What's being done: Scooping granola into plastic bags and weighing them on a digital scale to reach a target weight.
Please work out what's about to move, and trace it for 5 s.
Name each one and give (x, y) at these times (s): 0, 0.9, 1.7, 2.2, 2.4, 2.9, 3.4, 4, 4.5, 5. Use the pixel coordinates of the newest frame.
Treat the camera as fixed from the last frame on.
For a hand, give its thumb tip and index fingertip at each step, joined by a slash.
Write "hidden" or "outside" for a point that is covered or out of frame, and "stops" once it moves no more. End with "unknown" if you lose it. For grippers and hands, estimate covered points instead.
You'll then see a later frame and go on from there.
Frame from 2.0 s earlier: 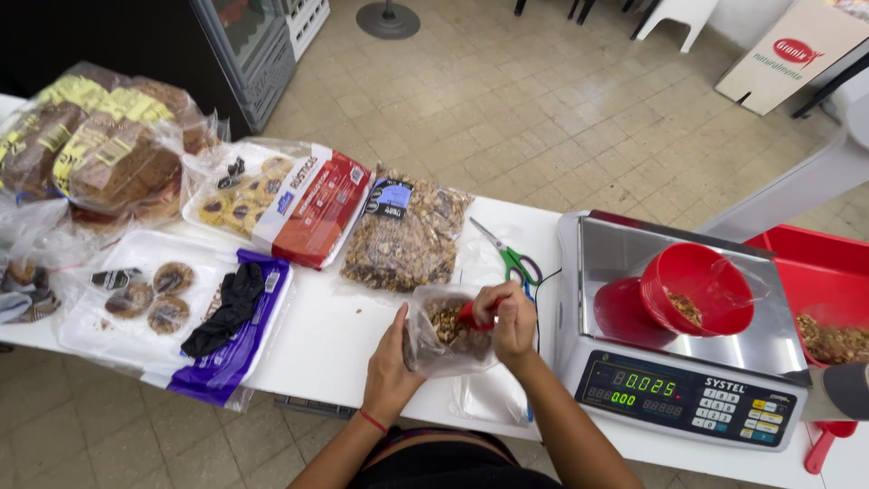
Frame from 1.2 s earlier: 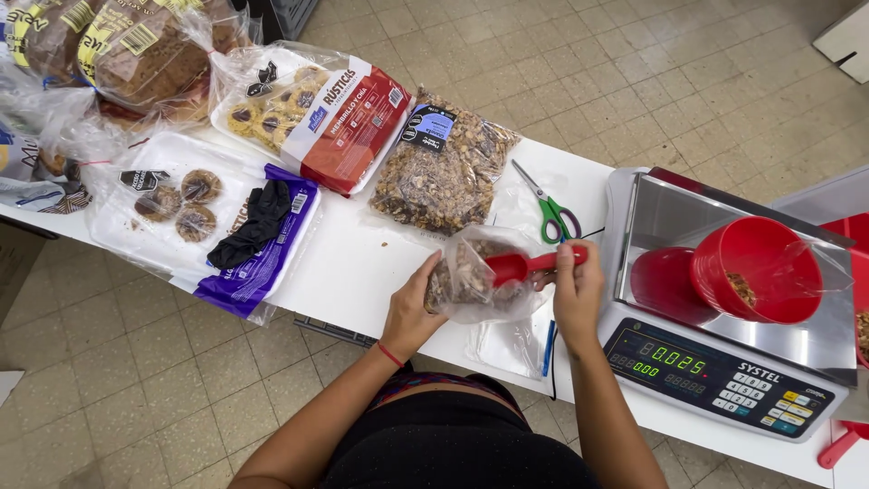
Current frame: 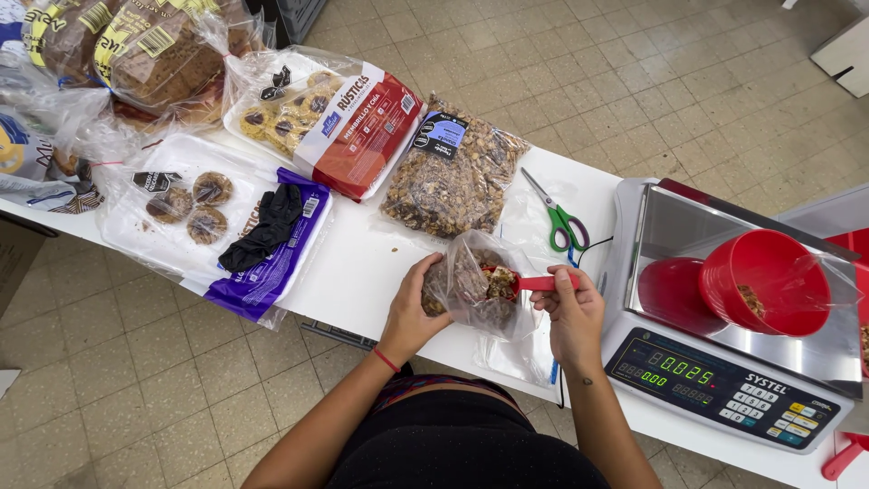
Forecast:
red plastic scoop: (521, 283) (525, 279) (497, 272) (507, 259) (505, 266) (500, 272) (501, 275) (499, 278) (508, 282) (539, 288)
open plastic supply bag of granola: (475, 285) (493, 282) (483, 287) (479, 287) (477, 291) (474, 292) (471, 297) (470, 300) (467, 301) (479, 298)
left hand: (466, 313)/(437, 256) (465, 332)/(476, 330) (467, 344)/(464, 275) (447, 316)/(441, 252) (462, 317)/(440, 250) (468, 309)/(447, 246) (443, 292)/(440, 252) (446, 301)/(439, 258) (441, 305)/(433, 258) (460, 326)/(474, 282)
right hand: (561, 271)/(553, 270) (531, 302)/(532, 296) (509, 279)/(514, 273) (534, 233)/(527, 239) (536, 236)/(526, 244) (529, 249)/(518, 256) (531, 251)/(518, 259) (537, 257)/(526, 263) (553, 263)/(540, 268) (608, 276)/(594, 280)

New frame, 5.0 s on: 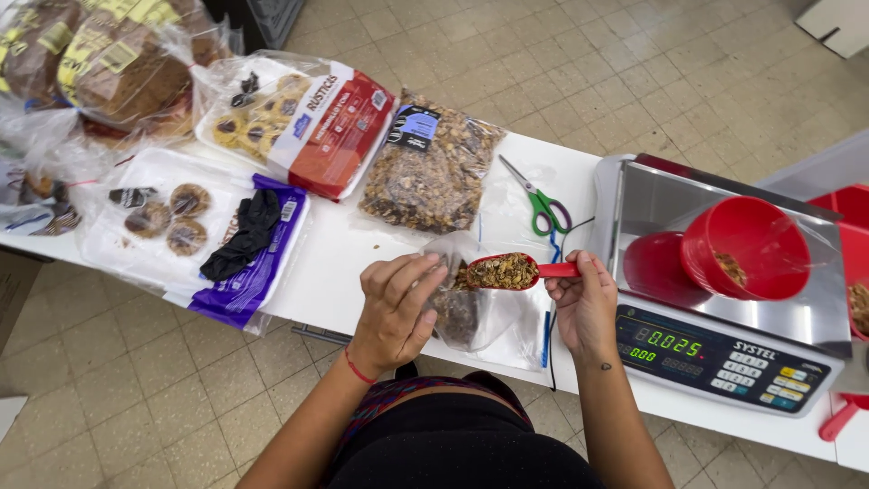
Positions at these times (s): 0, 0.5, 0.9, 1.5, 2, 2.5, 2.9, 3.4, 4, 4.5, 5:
red plastic scoop: (519, 272) (642, 325) (837, 353) outside outside (850, 252) outside (648, 340) (461, 283) (468, 279) (469, 287)
small clear portion bag of granola: (744, 261) (744, 261) (744, 261) (740, 263) (725, 268) (735, 270) (758, 271) (744, 258) stops
left hand: (434, 314)/(444, 269) (551, 307)/(568, 288) (783, 285)/(808, 274) (769, 223)/(779, 231) (782, 248)/(785, 248) (768, 245)/(768, 236) (778, 238)/(778, 242) (508, 289)/(513, 279) (425, 310)/(422, 301) (415, 322)/(399, 256) (426, 303)/(416, 251)
right hand: (585, 254)/(572, 259) (727, 328)/(714, 333) outside outside outside outside outside (717, 315)/(698, 311) (467, 283)/(466, 273) (487, 254)/(481, 259) (483, 273)/(476, 275)

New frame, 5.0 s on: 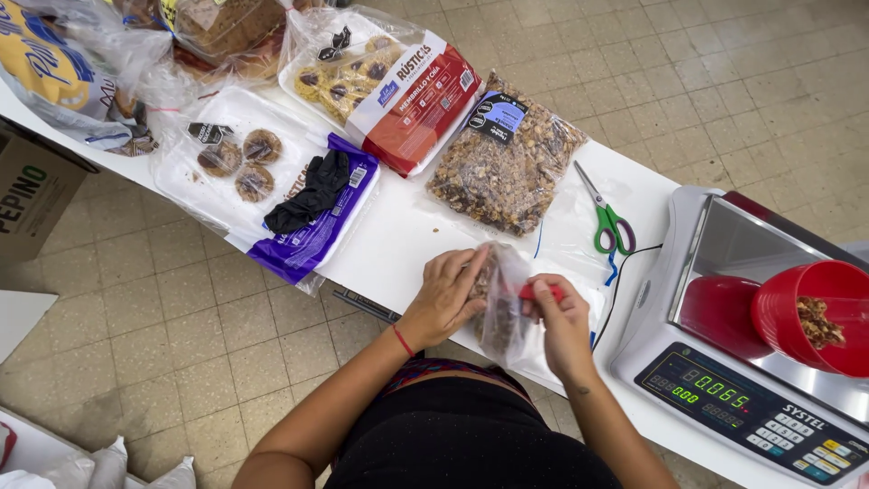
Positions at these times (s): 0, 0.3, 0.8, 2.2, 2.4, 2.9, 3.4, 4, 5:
red plastic scoop: (527, 292) (522, 292) (519, 297) (554, 305) (605, 326) outside outside outside outside
open plastic supply bag of granola: (500, 302) (493, 301) (500, 306) (519, 310) (529, 307) stops
left hand: (485, 299)/(484, 246) (472, 300)/(464, 249) (475, 302)/(486, 264) (491, 333)/(503, 341) (521, 332)/(536, 342) (867, 401)/outside outside outside outside
right hand: (545, 281)/(537, 281) (554, 281)/(548, 279) (548, 284)/(538, 282) (625, 299)/(609, 301) (682, 327)/(664, 327) outside outside outside outside

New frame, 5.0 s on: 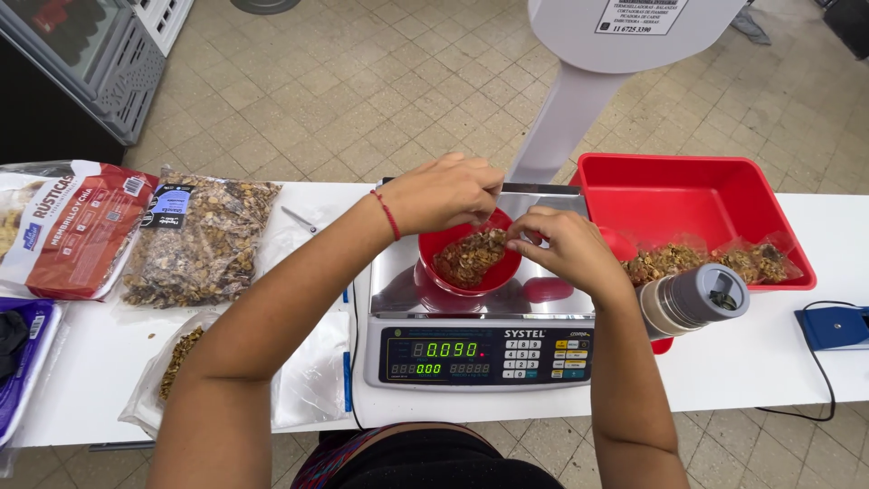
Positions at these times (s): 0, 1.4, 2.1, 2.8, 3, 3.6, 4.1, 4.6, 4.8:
red plastic scoop: (614, 244) (614, 276) (570, 403) (208, 360) (221, 349) (234, 354) (261, 338) (417, 353) (538, 335)
open plastic supply bag of granola: (170, 369) (170, 369) (170, 369) (226, 380) (233, 372) (217, 371) (220, 366) (203, 367) (203, 367)
small clear portion bag of granola: (471, 253) (476, 268) (467, 270) stops
left hand: (475, 221)/(472, 222) (454, 264)/(458, 262) (159, 473)/(146, 409) (218, 427)/(152, 353) (224, 409)/(171, 344) (208, 401)/(168, 332) (200, 382)/(162, 326) (197, 444)/(182, 425) (382, 354)/(394, 339)
right hand: (513, 246)/(511, 239) (516, 294)/(513, 276) (662, 380)/(633, 370) (213, 350)/(210, 331) (222, 341)/(226, 322) (244, 339)/(262, 323) (295, 324)/(311, 312) (462, 340)/(477, 329) (595, 343)/(622, 341)

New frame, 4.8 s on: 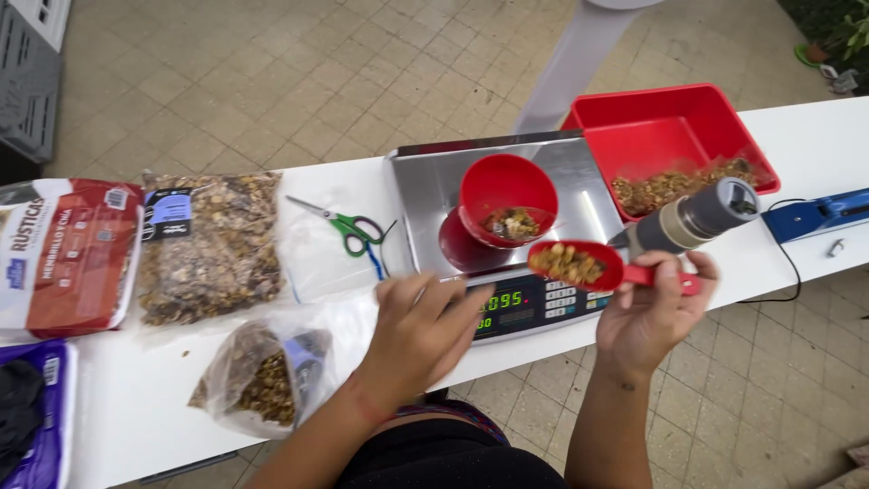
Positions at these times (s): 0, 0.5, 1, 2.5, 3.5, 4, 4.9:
red plastic scoop: (602, 269) (583, 214) (584, 326) (596, 222) (593, 174) (591, 185) (570, 188)
small clear portion bag of granola: (513, 223) (528, 221) (515, 223) (515, 223) (519, 208) stops
left hand: (472, 314)/(484, 298) (517, 230)/(529, 229) (441, 323)/(434, 315) (465, 292)/(468, 233) (508, 220)/(529, 151) (508, 211)/(529, 151) (502, 196)/(525, 130)
right hand: (661, 264)/(682, 257) (614, 197)/(633, 185) (645, 308)/(670, 314) (650, 220)/(665, 203) (644, 150)/(646, 127) (643, 163)/(648, 144) (622, 175)/(626, 158)

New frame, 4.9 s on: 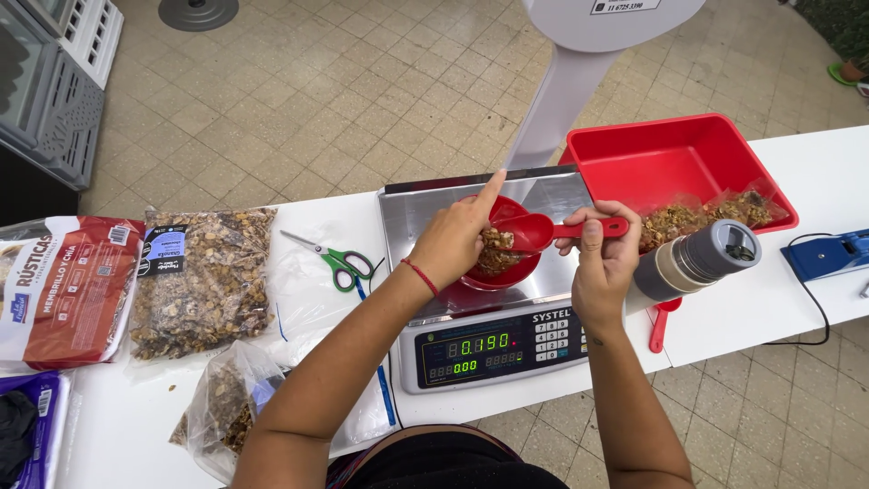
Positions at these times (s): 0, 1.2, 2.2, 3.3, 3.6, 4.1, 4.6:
red plastic scoop: (546, 232) (544, 248) (642, 287) (294, 392) (244, 395) (229, 407) (229, 407)
left hand: (478, 239)/(500, 173) (465, 255)/(485, 185) (447, 255)/(429, 200) outside/(162, 477) outside/(152, 473) (320, 438)/(328, 413) (489, 283)/(484, 211)
right hand: (597, 221)/(603, 203) (603, 244)/(608, 224) (723, 290)/(718, 260) (290, 388)/(294, 366) (218, 434)/(200, 423) (342, 418)/(333, 398) (557, 289)/(567, 241)

